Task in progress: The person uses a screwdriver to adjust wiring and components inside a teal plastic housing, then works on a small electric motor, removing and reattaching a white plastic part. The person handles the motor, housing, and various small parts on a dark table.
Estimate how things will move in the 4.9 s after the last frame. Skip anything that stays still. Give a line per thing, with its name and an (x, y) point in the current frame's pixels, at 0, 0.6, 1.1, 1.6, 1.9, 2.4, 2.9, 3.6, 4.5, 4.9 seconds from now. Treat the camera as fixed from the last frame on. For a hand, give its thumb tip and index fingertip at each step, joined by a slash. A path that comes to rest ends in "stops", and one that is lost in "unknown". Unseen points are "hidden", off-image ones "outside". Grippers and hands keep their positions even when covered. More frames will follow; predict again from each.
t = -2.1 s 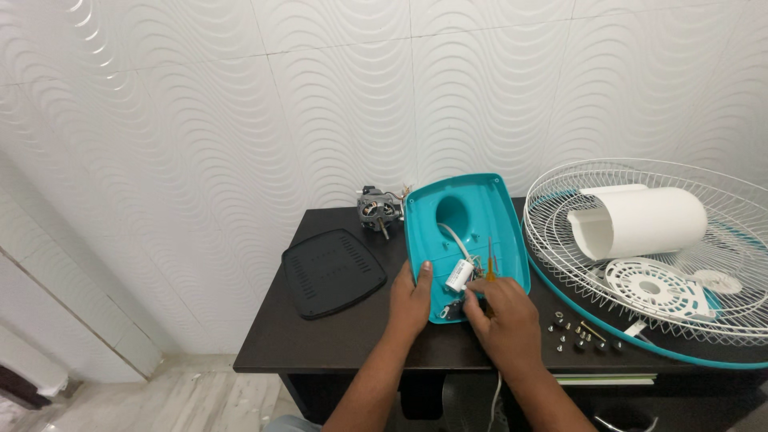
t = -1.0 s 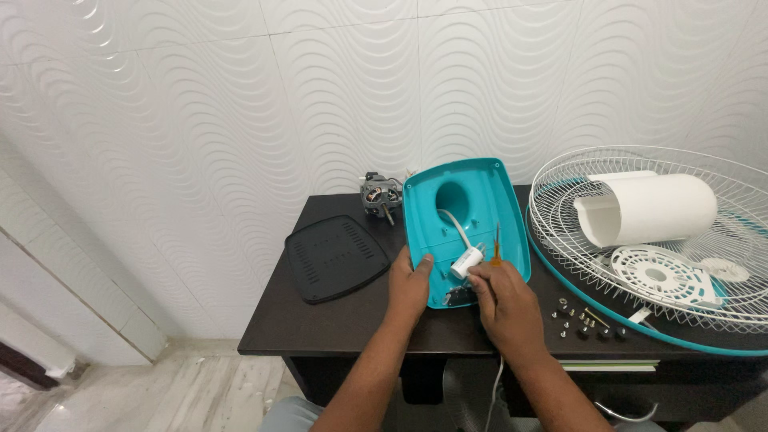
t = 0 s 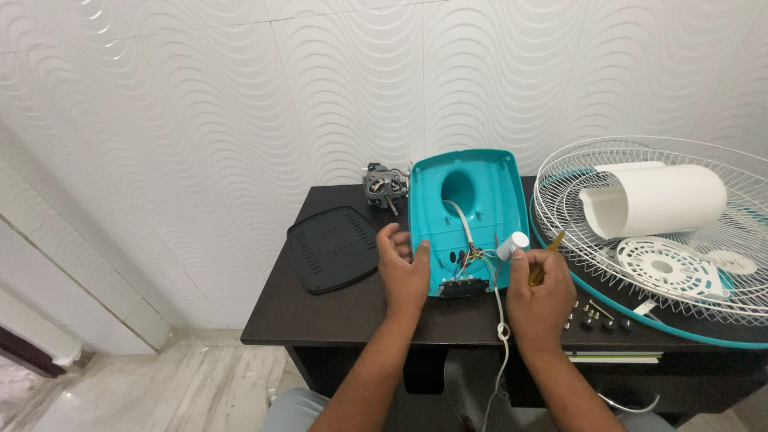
teal fan stand housing: (468, 218) (467, 214) (466, 212) (470, 212) (468, 213) (467, 213) (467, 209) (469, 217) (470, 218) (480, 204)
grey electric motor with white bracket: (385, 186) (385, 186) (385, 186) (385, 186) (385, 186) (385, 186) (385, 186) (384, 183) (383, 187) (362, 172)
yellow screwdriver: (550, 252) (532, 254) (523, 246) (531, 244) (537, 243) (545, 244) (521, 239) (483, 243) stops
white cylindrical capacitor: (512, 245) (505, 247) (489, 247) (500, 251) (500, 254) (502, 247) (502, 268) hidden hidden hidden
black switch block: (462, 288) hidden hidden (481, 288) (479, 280) (482, 267) (469, 280) (457, 280) (457, 280) (463, 282)
left hand: (425, 243)/(398, 225) (478, 284)/(477, 273) (473, 296)/(476, 273) (477, 297)/(482, 278) (480, 290)/(481, 266) (481, 278)/(480, 253) (458, 264)/(457, 253) (394, 195)/(363, 184) (397, 197)/(363, 181) (381, 182)/(342, 169)
right hand: (518, 253)/(525, 264) (500, 260)/(509, 262) (490, 263)/(498, 262) (493, 261)/(507, 267) (498, 258)/(513, 267) (497, 258)/(516, 258) (479, 268)/(495, 256) (435, 299)/(469, 238) (447, 300)/(467, 237) (458, 296)/(470, 240)

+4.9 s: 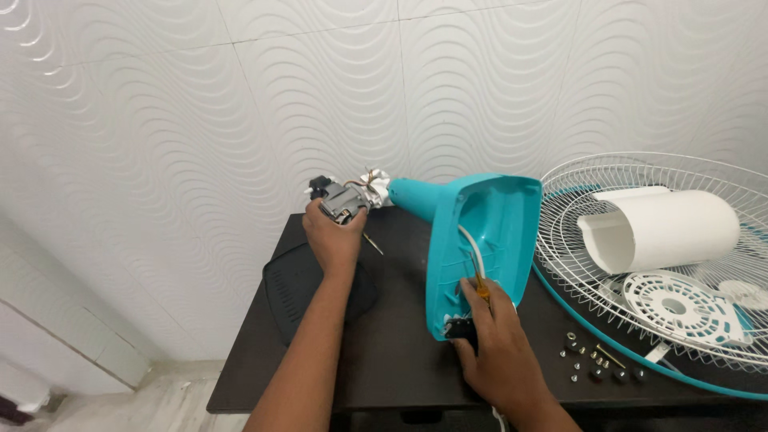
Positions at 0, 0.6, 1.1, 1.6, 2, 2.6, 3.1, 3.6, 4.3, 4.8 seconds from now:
teal fan stand housing: (474, 238) (444, 232) (432, 209) (466, 224) (470, 227) (466, 229) (448, 233) (437, 229) (420, 216) (422, 215)
grey electric motor with white bracket: (342, 202) (248, 256) (236, 302) (292, 313) (303, 327) (286, 327) (261, 335) (246, 326) (276, 321) (321, 333)
yellow screwdriver: (480, 284) (482, 287) (555, 239) (495, 258) (487, 263) (562, 259) (546, 230) (536, 244) (487, 260) (493, 252)
left hand: (364, 210)/(320, 198) (274, 253)/(225, 258) (262, 299)/(213, 307) (323, 311)/(269, 315) (338, 328)/(277, 333) (310, 325)/(262, 336) (278, 312)/(248, 349) (258, 311)/(223, 336) (287, 328)/(259, 342) (330, 352)/(312, 347)
right hand: (455, 344)/(465, 280) (473, 334)/(465, 281) (484, 267)/(528, 234) (448, 274)/(487, 243) (449, 280)/(471, 253) (497, 275)/(548, 235) (490, 254)/(528, 216) (473, 261)/(509, 243) (447, 291)/(502, 239) (448, 284)/(508, 231)

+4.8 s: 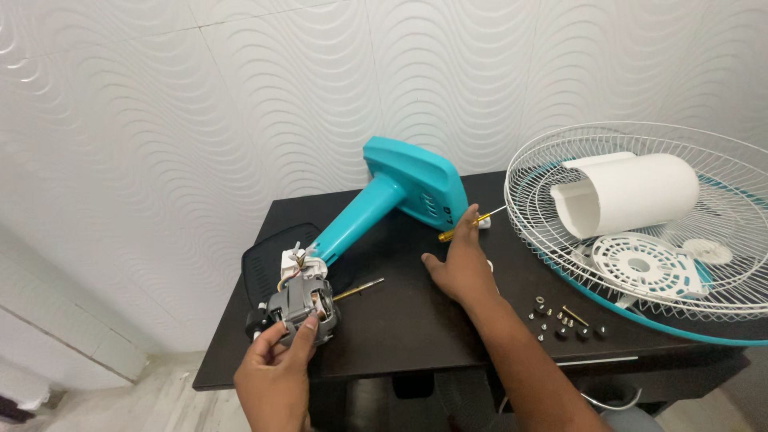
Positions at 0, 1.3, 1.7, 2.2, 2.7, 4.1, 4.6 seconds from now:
grey electric motor with white bracket: (302, 306) (341, 302) (341, 302) (340, 301) (344, 302) (393, 275) (391, 275)
yellow screwdriver: (468, 224) (549, 347) (541, 343) (540, 333) (537, 333) (451, 287) (441, 275)
left hand: (312, 323)/(296, 320) (270, 348)/(261, 343) (306, 298)/(265, 284) (306, 298)/(280, 285) (340, 317)/(308, 281) (405, 307)/(368, 255) (395, 302)/(362, 254)
right hand: (426, 257)/(482, 203) (520, 345)/(518, 325) (515, 352)/(518, 317) (517, 348)/(514, 308) (513, 346)/(511, 309) (433, 283)/(422, 268) (468, 264)/(438, 259)

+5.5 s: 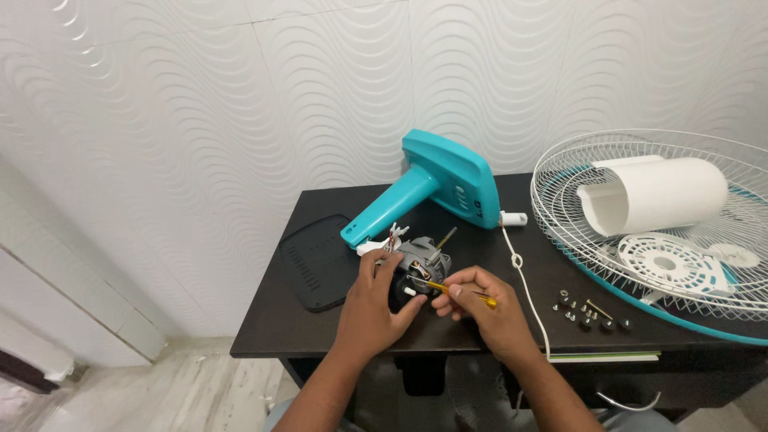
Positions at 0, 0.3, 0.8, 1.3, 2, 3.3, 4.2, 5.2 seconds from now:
yellow screwdriver: (454, 290) (458, 293) (446, 293) (445, 291) (446, 292) (436, 285) stops
left hand: (423, 301)/(400, 252) (423, 315)/(405, 251) (402, 305)/(402, 246) (412, 304)/(401, 245) stops
right hand: (456, 285)/(447, 285) (456, 285)/(447, 287) (439, 290)/(435, 283) (439, 288)/(435, 282) (434, 288)/(431, 294) (424, 281)/(430, 291) (424, 282)/(428, 290) (422, 288)/(424, 273)

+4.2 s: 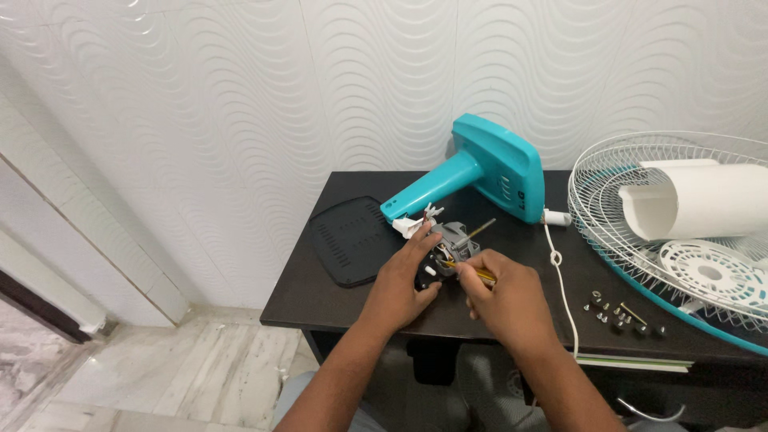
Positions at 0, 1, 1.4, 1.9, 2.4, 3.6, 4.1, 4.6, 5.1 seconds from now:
yellow screwdriver: (472, 271) (473, 274) (472, 275) (473, 275) (474, 275) (474, 277) (474, 280) (471, 251) (534, 253)
left hand: (439, 292)/(438, 236) (442, 290)/(443, 234) (440, 291)/(441, 235) (441, 291)/(443, 235) (441, 289)/(442, 232) (409, 264)/(429, 245) (413, 258)/(427, 247) stops
right hand: (460, 268)/(461, 276) (458, 272)/(460, 258) (461, 269)/(461, 273) (456, 271)/(464, 266) (462, 281)/(456, 265) (463, 277)/(473, 266) (465, 278)/(466, 268) (470, 278)/(460, 259) (523, 280)/(509, 261)

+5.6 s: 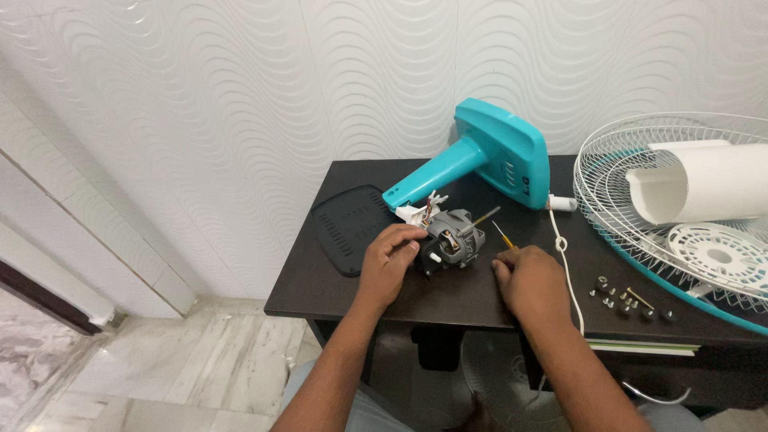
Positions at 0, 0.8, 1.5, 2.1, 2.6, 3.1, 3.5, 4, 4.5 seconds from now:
yellow screwdriver: (508, 242) (521, 238) (493, 235) (612, 240) (621, 265) (589, 269) (590, 268) (613, 250) (498, 264)
left hand: (413, 246)/(425, 236) (413, 242)/(422, 230) (413, 240)/(415, 215) (480, 293)/(483, 264) (591, 295)/(603, 280) (583, 299)/(585, 286) (582, 299)/(589, 276) (556, 274)/(564, 262) (450, 261)/(457, 255)
right hand: (496, 265)/(502, 260) (509, 260)/(508, 250) (482, 262)/(486, 259) (585, 271)/(584, 259) (614, 313)/(621, 300) (608, 307)/(604, 305) (612, 310)/(595, 294) (585, 281)/(589, 240) (473, 276)/(478, 252)

